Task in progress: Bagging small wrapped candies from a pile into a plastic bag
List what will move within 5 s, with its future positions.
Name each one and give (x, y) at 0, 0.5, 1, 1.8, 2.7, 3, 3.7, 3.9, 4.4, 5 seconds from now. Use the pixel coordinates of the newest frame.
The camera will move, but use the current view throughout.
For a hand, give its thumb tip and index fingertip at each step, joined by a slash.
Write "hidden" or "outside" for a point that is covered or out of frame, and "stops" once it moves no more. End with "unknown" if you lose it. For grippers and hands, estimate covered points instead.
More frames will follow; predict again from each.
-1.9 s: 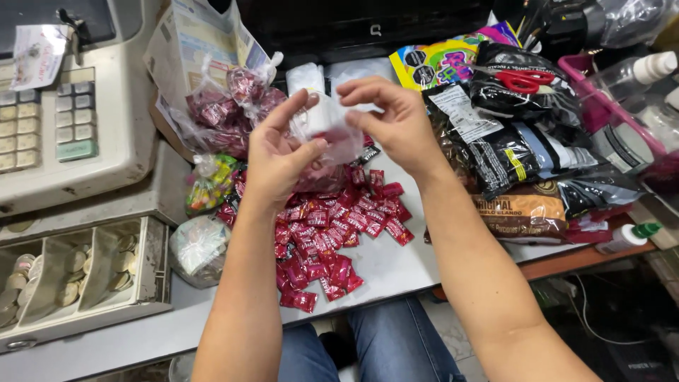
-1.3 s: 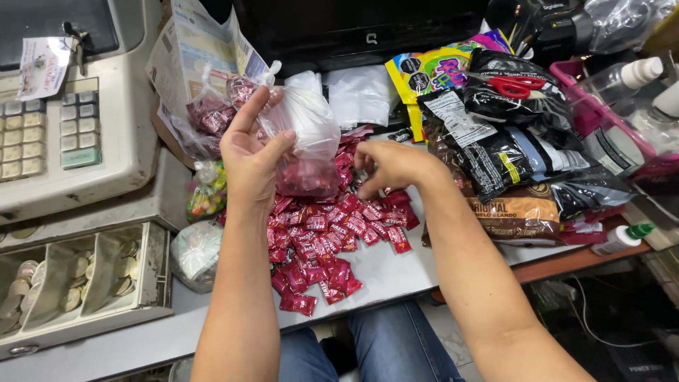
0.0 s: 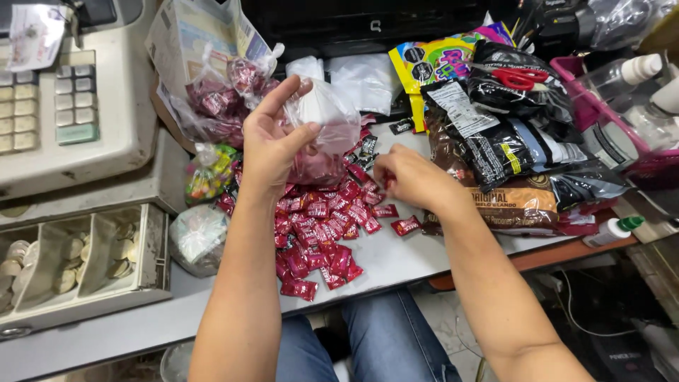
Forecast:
clear plastic bag of red candies: (320, 138) (323, 134) (324, 138) (323, 138) (321, 145) (326, 146) (316, 146) (310, 141) (322, 143) (316, 152)
left hand: (319, 127)/(294, 79) (322, 129)/(297, 79) (322, 127)/(296, 76) (328, 132)/(305, 81) (330, 134)/(308, 83) (326, 130)/(302, 82) (321, 125)/(295, 76) (310, 119)/(287, 76) (313, 118)/(298, 85) (296, 100)/(340, 127)
right hand: (392, 189)/(377, 177) (388, 119)/(373, 117) (380, 146)/(371, 126) (334, 108)/(340, 81) (338, 119)/(344, 110) (369, 178)/(373, 169) (323, 125)/(323, 115) (334, 127)/(325, 130) (323, 145)/(320, 103) (309, 143)/(330, 157)

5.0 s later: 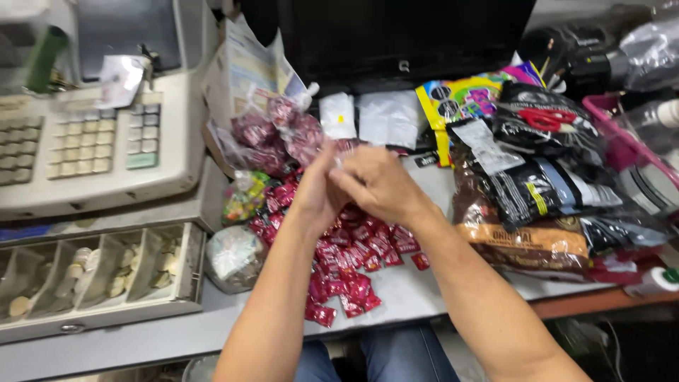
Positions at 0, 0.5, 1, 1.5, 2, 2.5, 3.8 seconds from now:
clear plastic bag of red candies: (339, 183) (287, 140) (308, 140) (294, 132) (341, 164) (352, 170) (344, 174)
left hand: (325, 135)/(364, 160) (311, 136)/(327, 145) (333, 142)/(343, 149) (330, 146)/(322, 150) (329, 155)/(341, 152) (337, 157)/(346, 139) (342, 155)/(343, 154)
right hand: (333, 174)/(352, 188) (351, 143)/(357, 168) (380, 123)/(375, 138) (343, 161)/(339, 160) (345, 148)/(342, 153) (354, 152)/(357, 138) (349, 155)/(347, 153)

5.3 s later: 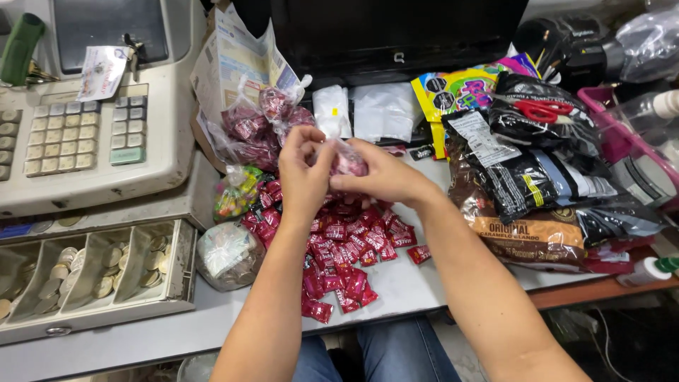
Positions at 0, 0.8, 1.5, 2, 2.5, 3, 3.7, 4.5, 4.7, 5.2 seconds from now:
clear plastic bag of red candies: (346, 163) (351, 158) (243, 108) (259, 107) stops
clear plastic bag: hidden hidden hidden (380, 108) (380, 108) (380, 108) (335, 151) (354, 124) (359, 127) (356, 138)
left hand: (334, 143)/(324, 138) (329, 134)/(335, 151) (250, 129)/(250, 123) (285, 126)/(288, 126) (308, 130)/(312, 137) (309, 130)/(313, 137) (353, 163)/(340, 120) (319, 145)/(310, 124) (314, 141)/(303, 123) (318, 149)/(302, 127)
right hand: (332, 183)/(333, 162) (348, 154)/(347, 149) (257, 126)/(252, 113) (385, 133)/(378, 114) (392, 129)/(387, 120) (378, 131)/(385, 119) (353, 148)/(353, 139) (379, 114)/(393, 92) (387, 106)/(405, 87) (390, 105)/(415, 89)

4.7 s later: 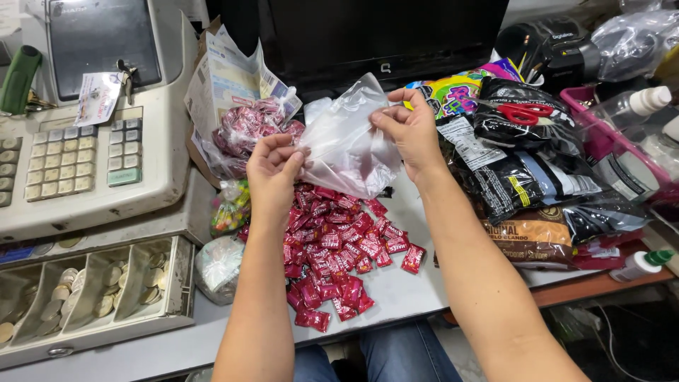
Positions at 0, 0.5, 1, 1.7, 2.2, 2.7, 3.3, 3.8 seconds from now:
clear plastic bag: (348, 138) (346, 149) (338, 149) (328, 192) (320, 166) (312, 155) (319, 146) (331, 161)
left hand: (305, 154)/(293, 138) (310, 161)/(293, 141) (296, 149)/(278, 142) (320, 153)/(314, 163) (287, 141)/(289, 147) (273, 161)/(291, 156) (293, 158)/(304, 142) (303, 175)/(318, 151)
right hand: (374, 116)/(390, 97) (377, 115)/(401, 99) (368, 123)/(390, 101) (315, 182)/(326, 138) (349, 151)/(353, 138) (351, 143)/(356, 132) (365, 179)/(359, 174) (341, 131)/(356, 119)

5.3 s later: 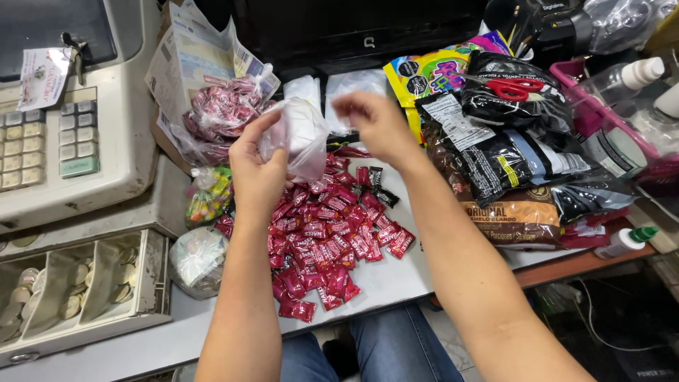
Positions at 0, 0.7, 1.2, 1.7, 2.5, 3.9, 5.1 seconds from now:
clear plastic bag: (297, 138) (303, 141) (305, 138) (287, 141) (289, 141) (305, 151) (307, 146)
red wrapped candy: hidden (360, 174) (333, 103) hidden hidden hidden hidden
left hand: (279, 151)/(279, 112) (292, 152)/(284, 112) (293, 152)/(285, 110) (274, 145)/(262, 107) (276, 149)/(265, 109) (301, 151)/(293, 111) (304, 155)/(294, 113)
right hand: (349, 115)/(333, 104) (365, 188)/(352, 168) (337, 108)/(343, 96) (313, 180)/(316, 154) (334, 109)/(336, 104) (310, 134)/(300, 118) (320, 119)/(311, 88)

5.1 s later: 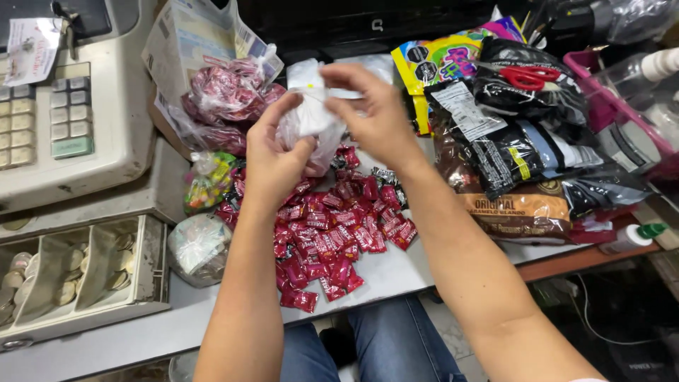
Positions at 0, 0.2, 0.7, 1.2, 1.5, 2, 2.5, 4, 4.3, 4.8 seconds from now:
left hand: (310, 141)/(300, 96) (305, 138)/(292, 94) (307, 140)/(293, 94) (310, 142)/(305, 100) (310, 140)/(301, 95) (308, 141)/(302, 96) (306, 138)/(295, 95) (306, 138)/(293, 94) (307, 139)/(297, 94) (297, 139)/(284, 93)
right hand: (328, 103)/(320, 70) (382, 156)/(381, 139) (380, 173)/(375, 158) (333, 108)/(334, 101) (364, 162)/(357, 147) (339, 107)/(358, 88) (358, 152)/(346, 135) (357, 148)/(351, 145) (319, 117)/(319, 107) (343, 157)/(338, 151)

